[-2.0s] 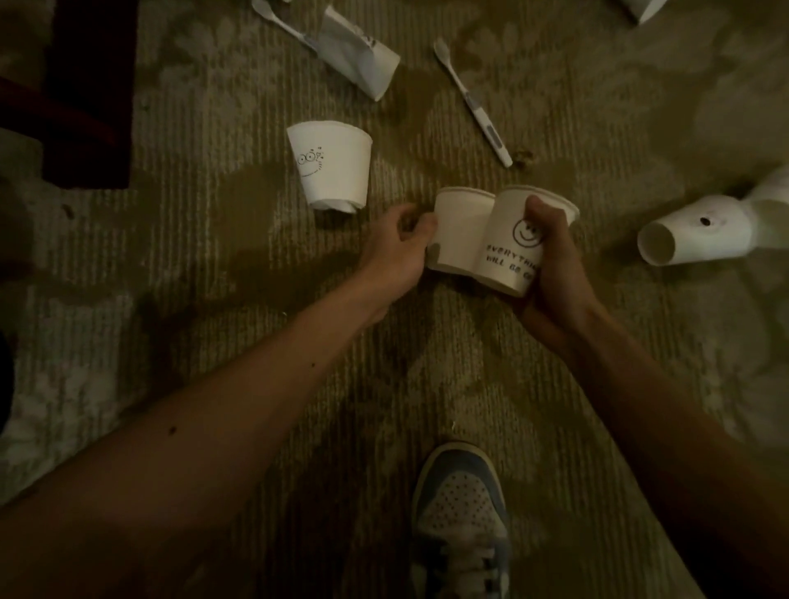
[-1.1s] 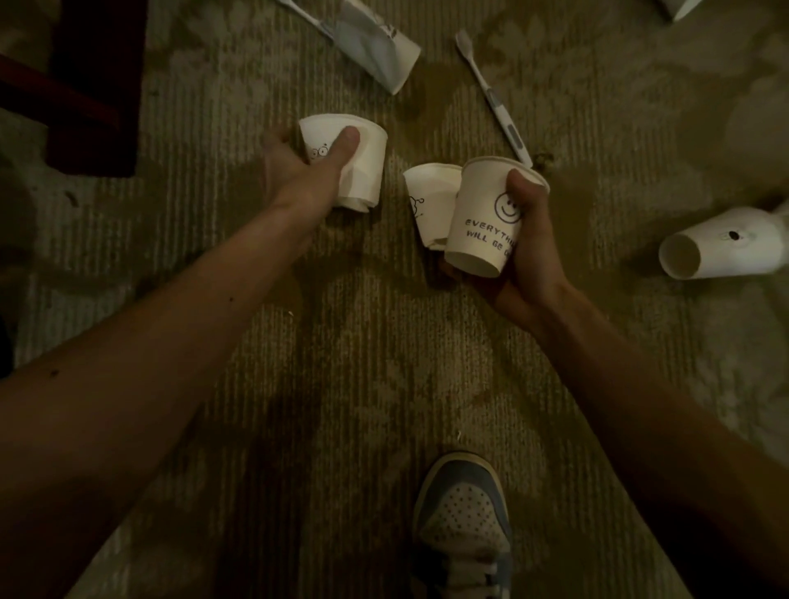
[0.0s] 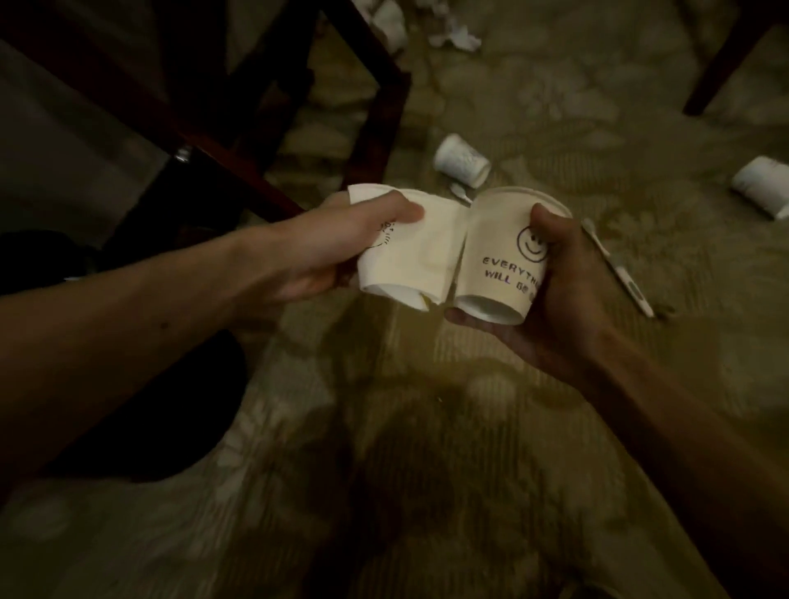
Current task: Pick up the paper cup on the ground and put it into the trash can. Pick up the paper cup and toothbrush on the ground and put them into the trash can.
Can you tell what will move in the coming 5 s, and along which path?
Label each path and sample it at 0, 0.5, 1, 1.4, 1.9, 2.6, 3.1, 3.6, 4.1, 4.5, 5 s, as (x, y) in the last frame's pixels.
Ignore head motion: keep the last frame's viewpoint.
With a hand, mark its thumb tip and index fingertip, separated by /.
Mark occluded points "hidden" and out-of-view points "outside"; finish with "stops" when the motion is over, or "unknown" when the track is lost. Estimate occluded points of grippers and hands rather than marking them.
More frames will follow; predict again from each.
smiley face paper cup: (508, 254) outside (56, 326) (81, 336) (81, 336) hidden hidden hidden hidden hidden hidden
small creased white paper cup: (355, 260) outside hidden hidden hidden hidden hidden hidden hidden hidden hidden
flattened paper cup with doodle: (409, 245) outside outside outside hidden hidden hidden hidden hidden hidden hidden
white and grey toothbrush: (619, 269) (619, 269) (619, 269) (619, 269) (619, 269) (619, 269) (631, 249) (597, 198) (552, 191) (550, 204) (521, 217)
white and grey toothbrush: (461, 193) (461, 193) (461, 193) (461, 193) (461, 193) (461, 193) (461, 193) (461, 193) (484, 213) (472, 204) (455, 190)
left hand: (418, 214)/(426, 212) outside outside outside (160, 224)/(141, 282) (625, 273)/(619, 277) (616, 273)/(618, 281) (603, 201)/(603, 218) (481, 208)/(488, 205) (474, 226)/(469, 230) (465, 172)/(461, 171)
right hand: (528, 212)/(465, 220) outside outside/(28, 266) outside/(14, 256) (182, 302)/(201, 286) (623, 281)/(635, 283) (646, 275)/(639, 289) (601, 218)/(594, 224) (560, 202)/(550, 209) (559, 216)/(550, 226) (526, 225)/(521, 222)

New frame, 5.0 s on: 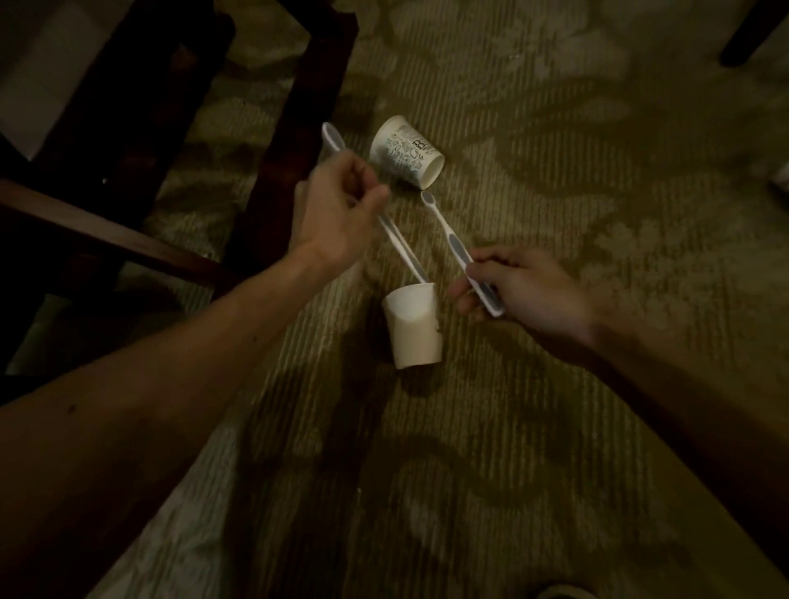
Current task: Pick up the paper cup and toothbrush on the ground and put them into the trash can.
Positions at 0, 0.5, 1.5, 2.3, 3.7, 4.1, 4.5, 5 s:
white and grey toothbrush: (461, 252) (478, 229) (481, 274) (536, 214) outside outside outside outside
white and grey toothbrush: (376, 207) (454, 252) (477, 280) (528, 231) outside outside outside outside
crushed paper cup with cartoon: (413, 325) (413, 325) (441, 301) (487, 225) hidden outside outside hidden
patterned paper cup with letter B: (407, 152) (407, 152) (407, 152) (411, 151) hidden outside outside outside
left hand: (382, 187)/(376, 186) (466, 228)/(448, 221) (450, 272)/(437, 269) (420, 166)/(384, 148) unknown
right hand: (465, 266)/(457, 264) (468, 264)/(443, 262) (443, 304)/(458, 328) (494, 215)/(483, 239) outside outside outside outside

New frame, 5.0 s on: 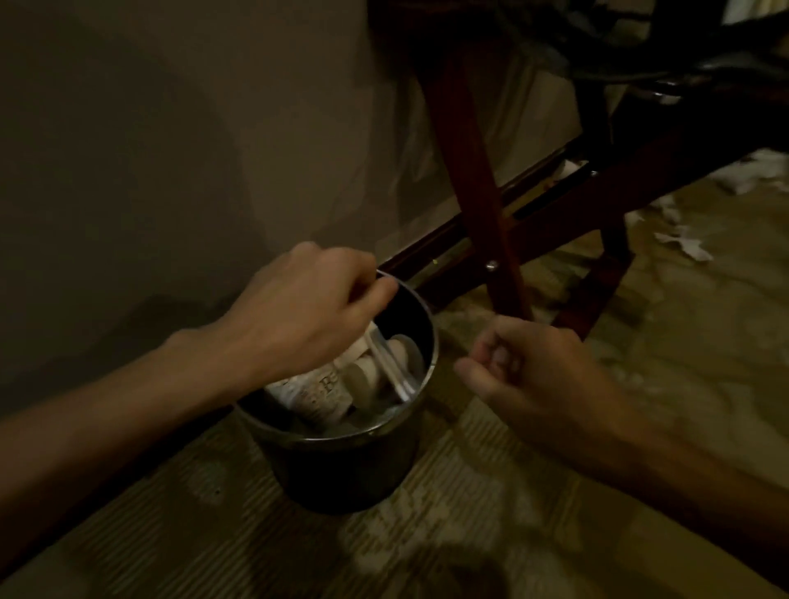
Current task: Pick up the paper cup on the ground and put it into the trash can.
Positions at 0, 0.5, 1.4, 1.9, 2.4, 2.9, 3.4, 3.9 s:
left hand: (399, 278)/(367, 308) outside outside outside outside outside outside outside
right hand: (449, 364)/(471, 377) outside outside outside outside outside outside outside

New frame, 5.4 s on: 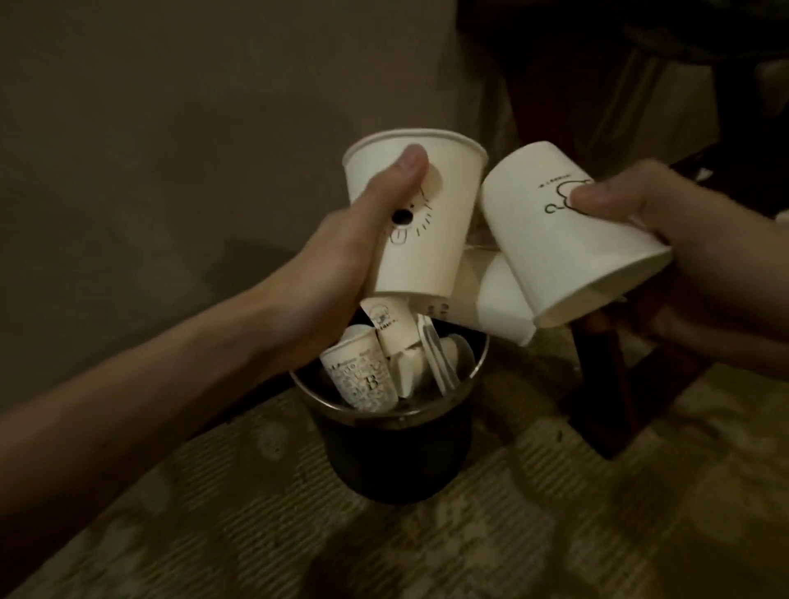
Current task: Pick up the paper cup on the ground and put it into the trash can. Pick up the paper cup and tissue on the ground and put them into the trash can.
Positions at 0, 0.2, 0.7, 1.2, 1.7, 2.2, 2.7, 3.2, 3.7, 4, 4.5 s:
paper cup with black-nosed animal face: (413, 212) (316, 216) (335, 308) (326, 305) (316, 302) hidden hidden hidden hidden hidden hidden
paper cup with outline drawing: (567, 232) (510, 216) (474, 304) (395, 344) (395, 378) hidden hidden hidden hidden hidden hidden
dented paper cup with small lettering: (483, 294) (437, 267) (421, 331) (423, 318) (425, 303) hidden hidden hidden hidden hidden hidden
left hand: (423, 161)/(461, 223) (342, 183)/(338, 219) (345, 302)/(328, 296) (376, 314)/(384, 269) (376, 387)/(382, 353) unknown
right hand: (539, 193)/(547, 165) (483, 199)/(473, 205) (454, 288)/(461, 306) (377, 382)/(384, 309) (393, 378)/(386, 331) unknown

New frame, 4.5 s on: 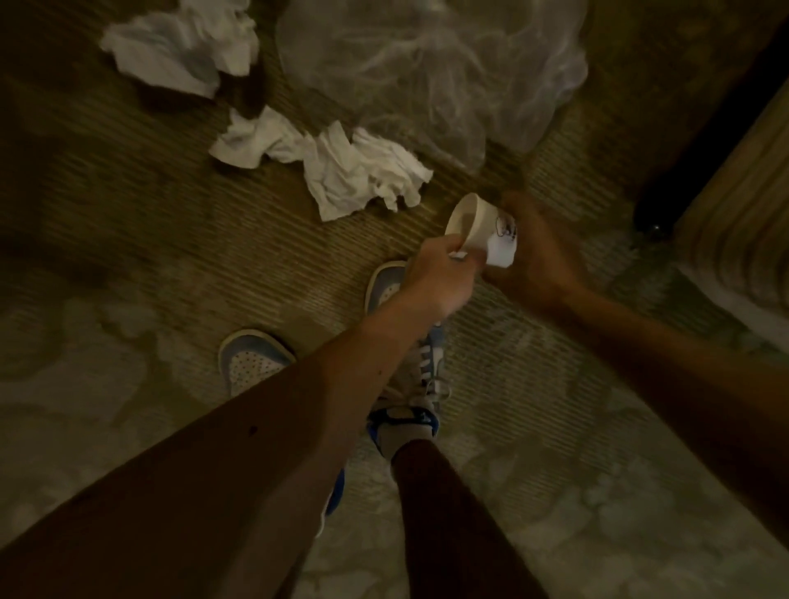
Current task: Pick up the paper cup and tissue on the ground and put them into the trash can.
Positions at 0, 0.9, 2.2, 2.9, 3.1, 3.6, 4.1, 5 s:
paper cup with cartoon character: (483, 231) (451, 235) (452, 237) (445, 242) (415, 232) (367, 206) (372, 223) hidden
long crumpled white tissue: (335, 163) (369, 167) (351, 186) (336, 259) (304, 249) (190, 161) (42, 243) hidden
crumpled white tissue: (160, 52) (160, 52) (160, 52) (160, 52) (160, 52) (168, 44) (71, 157) hidden
left hand: (482, 248)/(485, 254) (375, 187)/(327, 166) (306, 183)/(302, 176) (361, 232)/(331, 254) (309, 203)/(305, 232) (174, 54)/outside (60, 49)/(67, 150) unknown
right hand: (466, 259)/(498, 200) (432, 252)/(462, 215) (438, 243)/(461, 213) (430, 250)/(452, 222) (399, 240)/(427, 209) (347, 209)/(382, 185) (331, 222)/(373, 185) unknown

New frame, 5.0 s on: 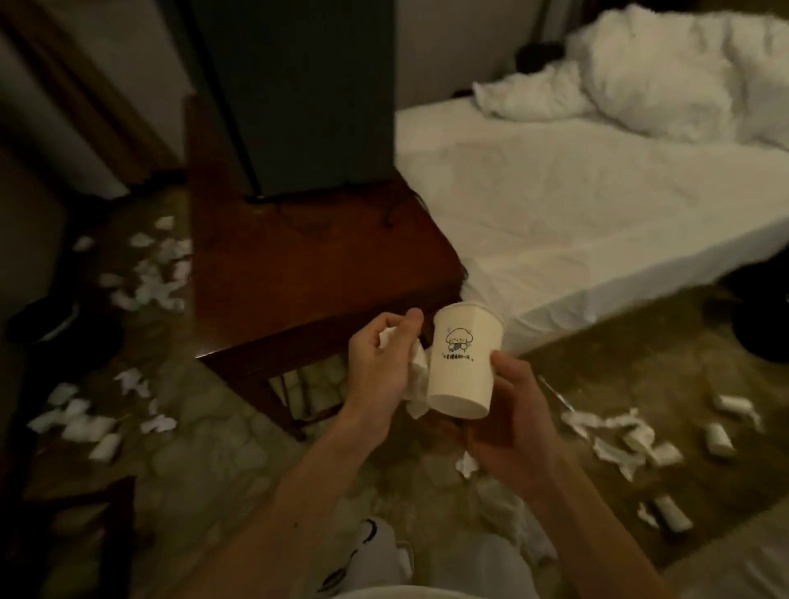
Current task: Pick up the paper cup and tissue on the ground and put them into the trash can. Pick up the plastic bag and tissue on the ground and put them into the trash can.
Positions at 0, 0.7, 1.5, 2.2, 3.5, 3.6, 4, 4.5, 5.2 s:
paper cup with cartoon character: (464, 359) outside outside outside outside outside outside hidden hidden
long crumpled white tissue: (414, 374) outside hidden outside outside outside outside hidden hidden
crumpled white tissue: (399, 346) outside hidden hidden hidden hidden hidden hidden hidden
left hand: (417, 312)/(422, 341) outside unknown
right hand: (479, 353)/(443, 354) outside unknown

